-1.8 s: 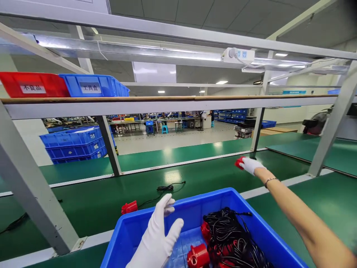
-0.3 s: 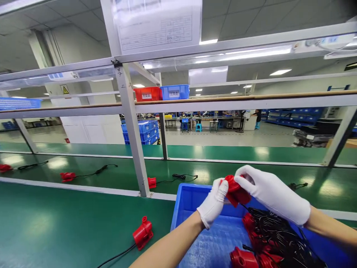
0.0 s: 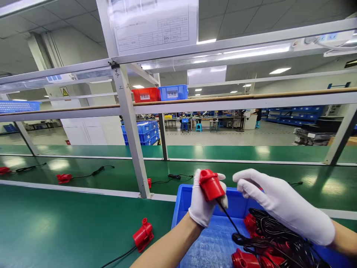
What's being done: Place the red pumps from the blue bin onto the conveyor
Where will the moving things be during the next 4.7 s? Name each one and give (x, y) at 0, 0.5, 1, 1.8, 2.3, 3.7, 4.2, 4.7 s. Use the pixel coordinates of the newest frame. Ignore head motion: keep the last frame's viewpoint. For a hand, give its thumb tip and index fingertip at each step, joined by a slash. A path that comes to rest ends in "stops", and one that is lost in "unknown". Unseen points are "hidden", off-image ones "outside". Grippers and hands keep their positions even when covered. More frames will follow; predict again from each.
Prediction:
red pump with black cord: (211, 185) (216, 194) (227, 207) (255, 209) (255, 205) hidden (331, 126) (286, 187)
left hand: (198, 170)/(225, 180) (202, 172)/(232, 187) (214, 177)/(245, 201) (270, 245)/(244, 196) (268, 239)/(233, 178) (248, 216)/(232, 188) (239, 258)/(239, 253) unknown
right hand: (238, 185)/(234, 185) (243, 219)/(245, 229) (244, 219)/(247, 230) (265, 229)/(248, 216) (272, 210)/(252, 211) unknown

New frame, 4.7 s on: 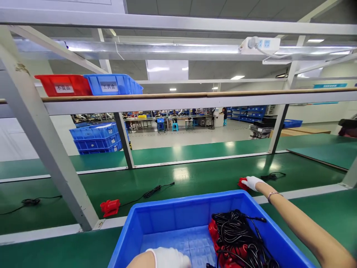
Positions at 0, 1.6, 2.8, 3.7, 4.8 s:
red pump with black cord: (244, 183) (92, 215) stops
red pump with black cord: hidden (177, 243) outside outside (207, 211)
right hand: (242, 179)/(246, 179) (203, 223)/(200, 225) outside outside (229, 195)/(234, 225)

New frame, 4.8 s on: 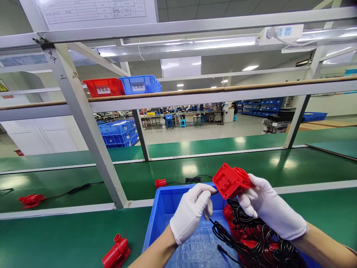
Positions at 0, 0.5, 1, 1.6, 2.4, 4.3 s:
red pump with black cord: (231, 181) (235, 179) (241, 174) (244, 172) (186, 175) (186, 175)
red pump with black cord: hidden hidden (246, 240) (246, 240) hidden (222, 223)
left hand: (209, 190)/(215, 192) (214, 197)/(218, 196) (207, 189)/(206, 185) (206, 186)/(206, 185) (212, 196)/(213, 194) (238, 259)/(214, 190)
right hand: (247, 175)/(251, 198) (257, 169)/(260, 191) unknown

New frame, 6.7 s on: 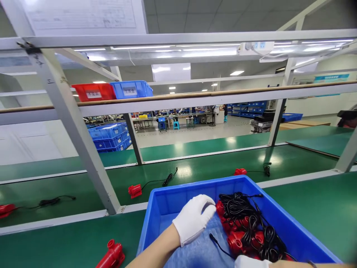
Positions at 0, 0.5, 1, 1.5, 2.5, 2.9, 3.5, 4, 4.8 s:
red pump with black cord: hidden hidden (212, 203) (198, 204) (209, 208) (210, 217) (212, 205) (232, 162) (257, 168)
left hand: (213, 207)/(216, 207) (215, 213)/(218, 213) (200, 187)/(215, 193) (187, 181)/(208, 187) (213, 218)/(207, 186) (183, 186)/(192, 177) (194, 185)/(204, 189) (193, 184)/(200, 184) (199, 182)/(198, 193)

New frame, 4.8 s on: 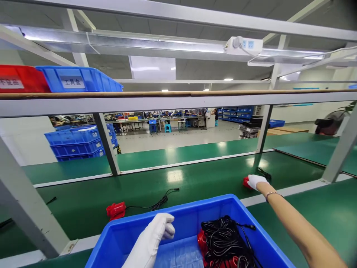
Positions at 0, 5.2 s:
left hand: (172, 214)/(170, 230) (198, 214)/(200, 209)
right hand: (245, 181)/(249, 180) (190, 226)/(198, 223)

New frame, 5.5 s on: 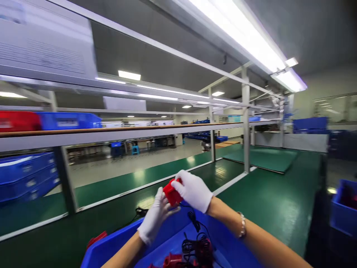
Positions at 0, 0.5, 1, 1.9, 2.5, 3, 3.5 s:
red pump with black cord: (173, 192) (133, 238) (133, 239) (152, 212) (175, 175) (166, 203) (166, 203)
left hand: (162, 188)/(174, 189) (140, 209)/(160, 227) (139, 213)/(160, 230) (168, 231)/(154, 206) unknown
right hand: (173, 183)/(176, 184) (161, 224)/(158, 219) (169, 230)/(163, 230) (178, 205)/(177, 207) (180, 172)/(185, 174) (173, 187)/(177, 187) outside

